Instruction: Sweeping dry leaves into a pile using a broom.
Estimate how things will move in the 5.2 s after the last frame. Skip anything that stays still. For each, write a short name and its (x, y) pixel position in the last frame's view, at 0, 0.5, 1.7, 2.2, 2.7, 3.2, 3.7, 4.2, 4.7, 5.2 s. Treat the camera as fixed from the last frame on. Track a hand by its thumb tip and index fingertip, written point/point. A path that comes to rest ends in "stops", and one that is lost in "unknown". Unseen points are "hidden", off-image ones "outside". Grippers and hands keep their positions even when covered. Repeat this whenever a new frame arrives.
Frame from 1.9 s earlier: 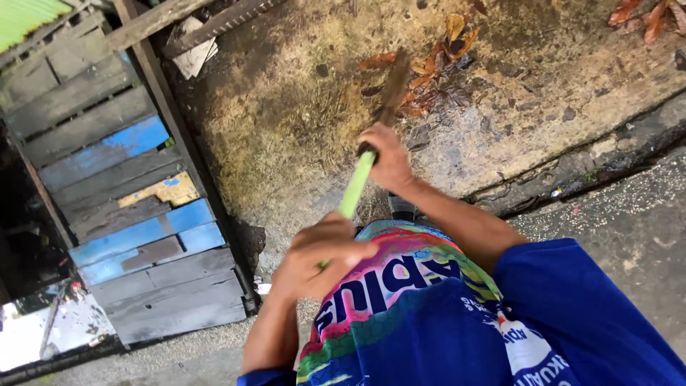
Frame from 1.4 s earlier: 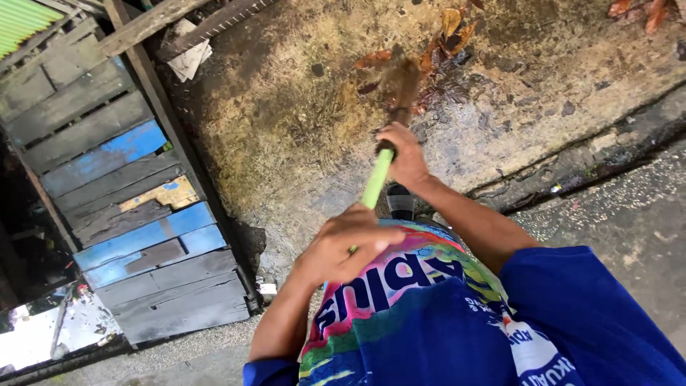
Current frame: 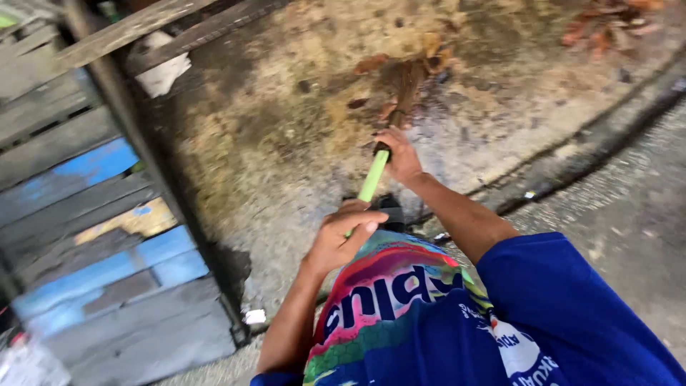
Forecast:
stick broom with green handle: (382, 154) (444, 150) (480, 146) (488, 151) (495, 143) (486, 126) (497, 123) (511, 115) (574, 103) (647, 83)
small scatter of dry brown leaves: (420, 73) (481, 74) (545, 60) (553, 61) (531, 69) (510, 75) (491, 80) (513, 75) (559, 73) (559, 73)
left hand: (375, 224)/(381, 216) (451, 204)/(461, 198) (541, 231)/(540, 220) (550, 261)/(551, 247) (516, 238)/(522, 227) (482, 186)/(486, 181) (505, 176)/(505, 166) (526, 184)/(523, 175) (582, 186)/(587, 174) (642, 138)/(653, 128)
right hand: (376, 153)/(374, 142) (425, 154)/(423, 142) (439, 153)/(439, 134) (446, 158)/(446, 141) (459, 148)/(459, 131) (463, 134)/(463, 113) (465, 140)/(466, 121) (467, 126)/(473, 112) (519, 119)/(531, 94) (589, 92)/(604, 71)

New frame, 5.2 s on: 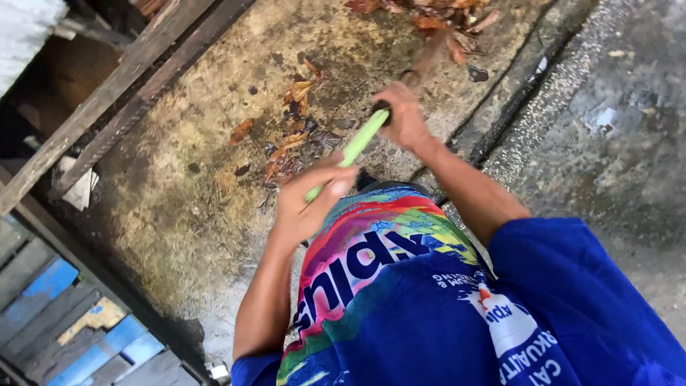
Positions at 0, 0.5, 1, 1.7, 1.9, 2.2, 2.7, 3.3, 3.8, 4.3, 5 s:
stick broom with green handle: (381, 116) (382, 134) (242, 180) (228, 201) (273, 172) (228, 204) (296, 156) (304, 151) (239, 171) (283, 158) (239, 192)
small scatter of dry brown leaves: (293, 129) (293, 129) (210, 178) (196, 184) (219, 168) (167, 191) (168, 171) stops
left hand: (343, 183)/(350, 172) (348, 198)/(353, 189) (249, 256)/(252, 244) (215, 285)/(222, 275) (251, 240)/(256, 228) (208, 331)/(207, 321) (272, 225)/(278, 214) (270, 207)/(275, 195) (203, 286)/(210, 278) (225, 253)/(230, 248) (184, 307)/(172, 296)
right hand: (377, 118)/(375, 100) (384, 133)/(381, 115) (253, 173)/(245, 166) (256, 192)/(243, 184) (292, 165)/(281, 159) (260, 195)/(244, 180) (315, 152)/(306, 140) (317, 145)/(312, 136) (264, 167)/(255, 154) (302, 153)/(297, 135) (274, 181)/(264, 170)

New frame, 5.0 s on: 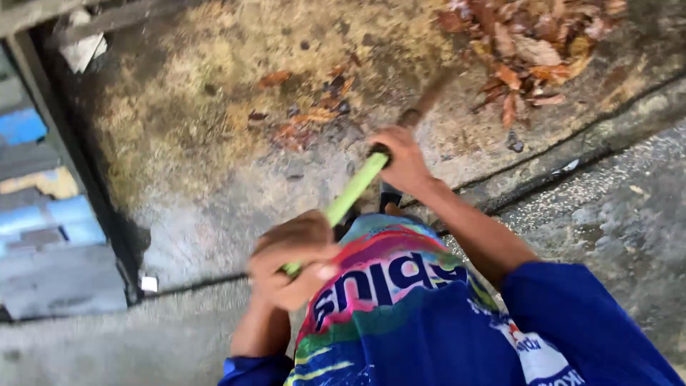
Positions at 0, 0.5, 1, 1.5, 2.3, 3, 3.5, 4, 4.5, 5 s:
stick broom with green handle: (377, 160) (310, 165) (286, 187) (323, 176) (292, 196) (301, 199) (343, 172) (336, 164) (352, 154) (376, 155)
small scatter of dry brown leaves: (315, 113) (309, 106) (300, 112) stops
left hand: (333, 265)/(332, 248) (277, 218)/(275, 211) (260, 288)/(266, 277) (287, 247)/(292, 235) (239, 291)/(245, 276) (268, 288)/(278, 282) (316, 225)/(322, 214) (315, 213)/(320, 204) (325, 238)/(330, 231) (354, 216)/(363, 208)
right hand: (373, 157)/(373, 142) (311, 169)/(306, 161) (295, 188)/(289, 179) (330, 177)/(326, 167) (299, 196)/(297, 186) (307, 196)/(303, 181) (347, 170)/(346, 160) (333, 165)/(332, 154) (349, 153)/(348, 140) (377, 156)/(380, 136)

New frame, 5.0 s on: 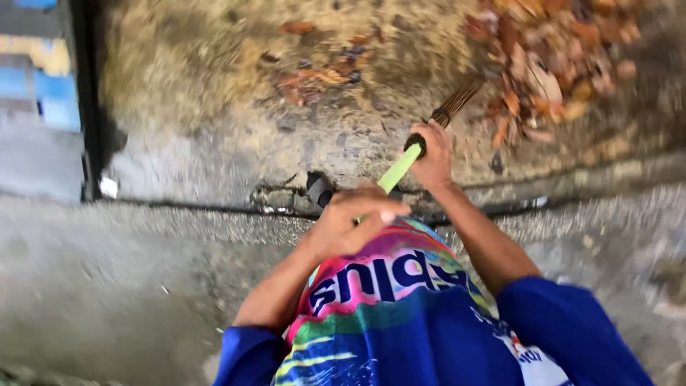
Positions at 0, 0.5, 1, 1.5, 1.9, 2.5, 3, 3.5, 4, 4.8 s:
stick broom with green handle: (414, 150) (263, 178) (339, 164) (394, 148) (380, 147) (332, 145) (239, 151) (297, 140) (322, 129) (307, 112)
small scatter of dry brown leaves: (323, 75) (312, 89) (330, 83) (349, 75) (340, 70) (319, 68) (304, 59) (302, 57) (315, 49) (314, 43)
left hand: (389, 210)/(400, 204) (289, 272)/(291, 259) (331, 222)/(338, 213) (385, 204)/(392, 198) (354, 228)/(367, 220) (293, 206)/(303, 200) (214, 254)/(222, 255) (270, 194)/(279, 187) (292, 181)/(300, 174) (262, 191)/(275, 190)
right hand: (403, 150)/(414, 131) (276, 186)/(266, 163) (354, 168)/(342, 153) (393, 157)/(393, 137) (375, 152)/(382, 133) (337, 148)/(336, 135) (259, 157)/(252, 138) (309, 143)/(308, 132) (331, 139)/(331, 121) (309, 124)/(316, 105)

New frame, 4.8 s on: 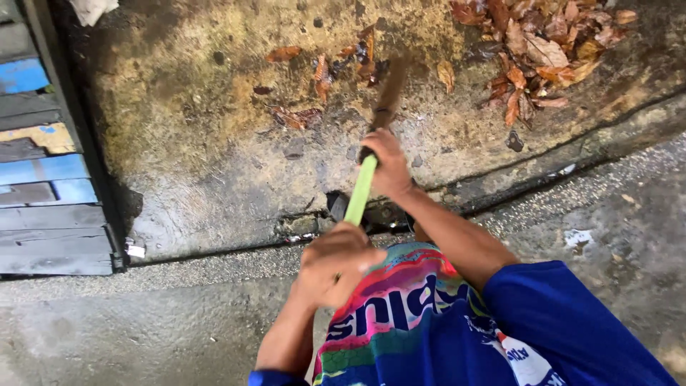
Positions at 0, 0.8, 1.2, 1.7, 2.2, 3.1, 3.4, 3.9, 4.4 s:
stick broom with green handle: (369, 161) (381, 161) (351, 155) (414, 138) (442, 141) (367, 149) (361, 161) (415, 143) (441, 133)
small scatter of dry brown leaves: (331, 77) (329, 80) (327, 72) (343, 65) (357, 72) (336, 68) (325, 69) (334, 65) (318, 76)
left hand: (366, 256)/(380, 254) (379, 239)/(389, 233) (342, 216)/(350, 209) (409, 192)/(417, 188) (427, 217)/(438, 213) (389, 254)/(403, 248) (368, 206)/(374, 200) (429, 201)/(439, 195) (454, 199)/(469, 192)
right hand: (357, 163)/(362, 145) (374, 156)/(376, 147) (346, 153)/(344, 145) (405, 142)/(407, 127) (422, 144)/(431, 128) (354, 158)/(353, 135) (356, 172)/(346, 157) (410, 155)/(403, 139) (427, 139)/(426, 128)

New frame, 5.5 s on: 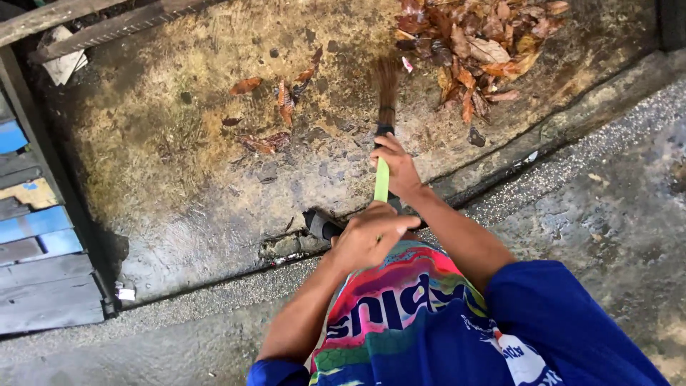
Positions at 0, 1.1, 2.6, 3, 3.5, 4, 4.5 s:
stick broom with green handle: (383, 157) (298, 190) (284, 186) (236, 199) (285, 177) (254, 185) (293, 166)
small scatter of dry brown leaves: (284, 105) (284, 105) (236, 124) (216, 132) (243, 115) (238, 110) (250, 117)
left hand: (401, 231)/(412, 225) (309, 259)/(312, 252) (266, 243)/(272, 235) (236, 291)/(242, 286) (278, 245)/(286, 236) (234, 237)/(241, 228) (274, 218)/(282, 209)
right hand: (373, 162)/(373, 158) (310, 189)/(301, 172) (298, 182)/(290, 173) (250, 198)/(243, 183) (295, 180)/(290, 165) (263, 187)/(255, 179) (300, 168)/(297, 154)

